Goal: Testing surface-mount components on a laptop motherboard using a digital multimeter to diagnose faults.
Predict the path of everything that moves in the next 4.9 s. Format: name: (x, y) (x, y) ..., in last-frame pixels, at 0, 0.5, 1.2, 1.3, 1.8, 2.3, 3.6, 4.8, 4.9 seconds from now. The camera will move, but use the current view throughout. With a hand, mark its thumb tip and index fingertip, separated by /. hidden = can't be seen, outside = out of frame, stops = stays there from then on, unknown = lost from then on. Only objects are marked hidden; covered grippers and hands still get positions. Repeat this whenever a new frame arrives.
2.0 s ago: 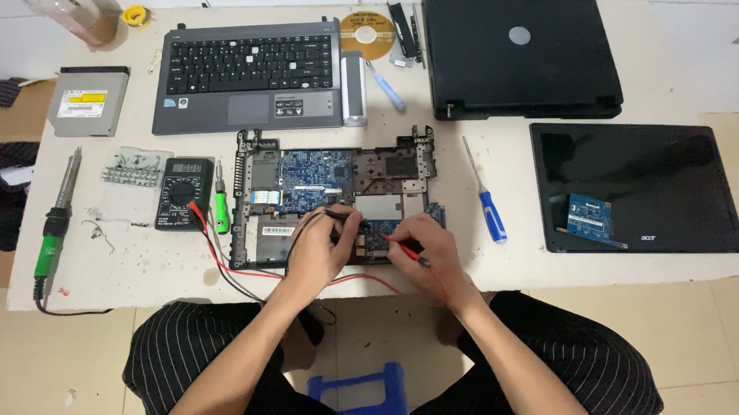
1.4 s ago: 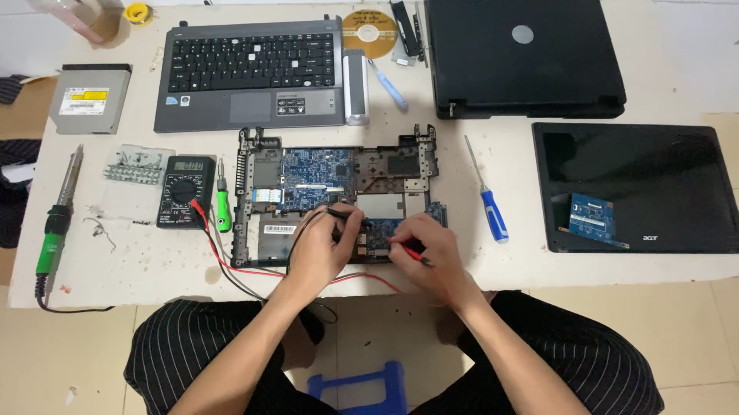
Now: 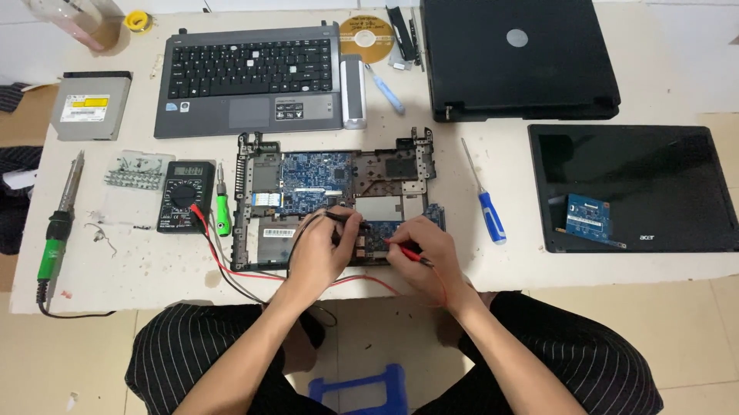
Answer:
red multimeter probe: (409, 252) (406, 252) (405, 226) (407, 227) (404, 227) (406, 230) (411, 229) (400, 242) (398, 248)
right hand: (392, 245)/(390, 245) (389, 245)/(388, 244) (388, 230)/(391, 227) (389, 228)/(391, 225) (389, 229)/(390, 226) (390, 231)/(391, 229) (391, 230)/(393, 227) (387, 233)/(384, 234) (384, 236)/(382, 237)

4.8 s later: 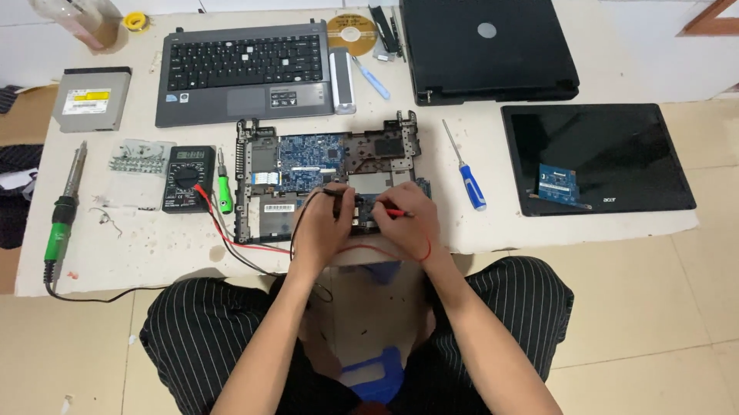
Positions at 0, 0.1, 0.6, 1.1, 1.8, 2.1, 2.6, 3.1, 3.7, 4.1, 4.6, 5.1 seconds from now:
right hand: (379, 204)/(377, 205) (376, 205)/(375, 207) (376, 201)/(378, 208) (377, 200)/(380, 205) (377, 203)/(377, 203) (374, 203)/(375, 204) (374, 204)/(380, 205) (367, 207)/(380, 217) (367, 210)/(378, 216) (385, 188)/(391, 209) stops

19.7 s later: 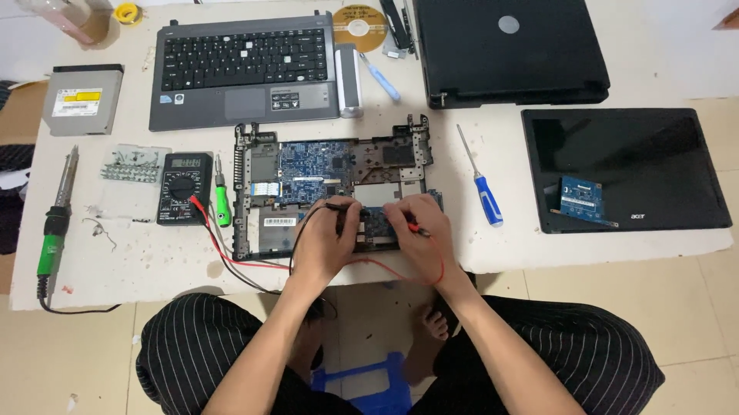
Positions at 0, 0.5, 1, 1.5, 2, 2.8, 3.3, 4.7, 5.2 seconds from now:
red multimeter probe: (410, 226) (412, 227) (411, 227) (412, 228) (411, 227) (410, 228) (410, 229) (413, 219) (424, 206)
right hand: (387, 200)/(399, 227) (387, 201)/(400, 227) (387, 203)/(401, 227) (386, 203)/(401, 229) (388, 202)/(398, 226) (388, 201)/(398, 227) (388, 200)/(401, 229) (408, 193)/(395, 218) (424, 179)/(405, 211)

